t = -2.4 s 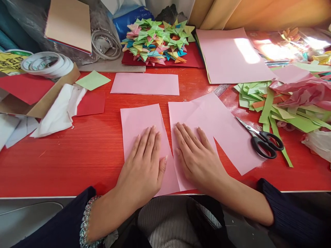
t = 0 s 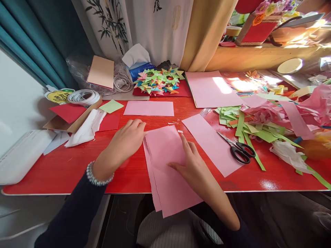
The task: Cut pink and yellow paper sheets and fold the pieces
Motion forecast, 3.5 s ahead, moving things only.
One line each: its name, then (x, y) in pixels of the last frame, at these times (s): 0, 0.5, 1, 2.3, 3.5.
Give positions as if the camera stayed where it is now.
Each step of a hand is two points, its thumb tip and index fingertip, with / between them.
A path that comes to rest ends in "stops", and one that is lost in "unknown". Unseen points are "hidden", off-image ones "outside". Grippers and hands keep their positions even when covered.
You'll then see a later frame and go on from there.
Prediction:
pink paper sheet: (171, 169) (167, 180) (170, 184) (195, 140) (188, 147)
pink paper sheet: (154, 176) (166, 182) (170, 187) hidden hidden
left hand: (145, 131)/(145, 130) (157, 141)/(150, 141) (155, 147)/(147, 144) (165, 134)/(165, 129) (163, 129)/(164, 124)
right hand: (173, 160)/(180, 133) (165, 161)/(177, 136) (197, 203)/(204, 237) (220, 150)/(224, 138) (217, 150)/(214, 144)

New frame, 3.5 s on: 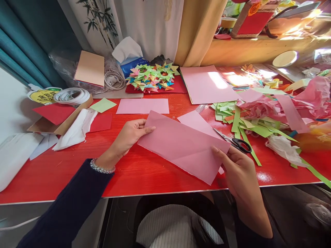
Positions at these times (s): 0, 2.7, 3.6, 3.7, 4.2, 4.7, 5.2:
pink paper sheet: (184, 146) (240, 174) (220, 162) (219, 162) (221, 159) (198, 135) (194, 134)
left hand: (156, 128)/(158, 122) (202, 135)/(200, 131) (190, 134)/(188, 132) (191, 134)/(188, 132) (189, 136)/(187, 117) (167, 127)/(167, 122) (165, 132)/(166, 129)
right hand: (213, 148)/(209, 142) (249, 180)/(244, 176) (248, 177)/(244, 168) (259, 175)/(246, 169) (252, 180)/(256, 166) (231, 145)/(242, 124) (221, 144)/(220, 135)

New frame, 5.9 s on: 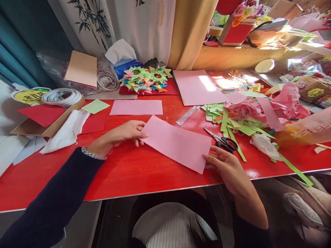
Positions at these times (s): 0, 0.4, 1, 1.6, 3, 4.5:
pink paper sheet: (176, 143) (182, 131) (179, 138) (169, 156) (161, 120) (136, 97)
black-handled scissors: (223, 142) (223, 142) (223, 142) (223, 142) (218, 149) (196, 172)
left hand: (150, 138)/(152, 132) (150, 129)/(153, 124) (146, 128)/(147, 123) (146, 130)/(145, 129) (164, 131)/(164, 128) (150, 117)/(148, 111)
right hand: (204, 152)/(201, 145) (212, 148)/(211, 146) (212, 152)/(208, 143) (180, 154)/(177, 159) (217, 154)/(221, 145) (190, 183)/(181, 165)

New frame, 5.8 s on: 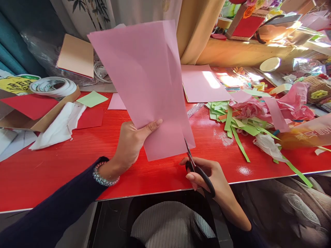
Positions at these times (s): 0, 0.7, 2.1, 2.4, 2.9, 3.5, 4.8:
pink paper sheet: (147, 91) (154, 97) (165, 113) (165, 115) (168, 121) (169, 124) (174, 128)
black-handled scissors: (197, 170) (196, 169) (199, 165) (198, 163) (200, 163) (199, 161) (202, 154)
left hand: (163, 120)/(161, 118) (166, 125)/(164, 122) (170, 134)/(170, 131) (170, 135)/(170, 132) (173, 137)/(174, 135) (174, 140)/(175, 139) (180, 145)/(177, 148)
right hand: (180, 176)/(182, 168) (180, 168)/(184, 169) (185, 166)/(194, 174) (183, 166)/(194, 173) (186, 166)/(193, 171) (183, 164)/(190, 167) (184, 156)/(188, 157)

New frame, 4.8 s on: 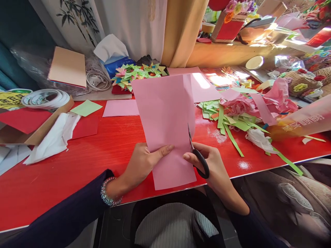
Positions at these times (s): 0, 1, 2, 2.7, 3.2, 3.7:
pink paper sheet: (168, 131) (170, 137) (172, 139) (175, 142) (175, 142) (177, 145)
black-handled scissors: (195, 153) (200, 148) (202, 141) (206, 137) (208, 132) (210, 128)
left hand: (174, 147)/(173, 149) (177, 152)/(179, 151) (180, 156)/(181, 155) (182, 157)/(181, 162) (183, 159)/(180, 166) (185, 161)/(184, 160)
right hand: (178, 157)/(183, 158) (183, 152)/(185, 152) (184, 146)/(190, 148) (186, 136)/(190, 141) (189, 132)/(193, 137) (191, 127)/(193, 133)

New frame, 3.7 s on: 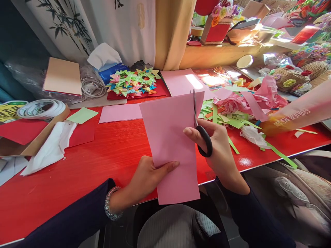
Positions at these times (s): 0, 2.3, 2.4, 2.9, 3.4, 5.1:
pink paper sheet: (172, 147) (133, 111) (132, 113) (127, 116) (130, 113) (129, 97)
black-handled scissors: (199, 129) (203, 142) (204, 141) (196, 140) stops
left hand: (180, 162)/(180, 161) (124, 110)/(127, 107) (119, 112)/(122, 108) (116, 118)/(111, 107) (118, 112)/(115, 106) (115, 106)/(114, 103)
right hand: (181, 129)/(185, 135) (210, 143)/(196, 131) (214, 143)/(199, 132) (147, 113)/(148, 95) (142, 112)/(148, 93) unknown

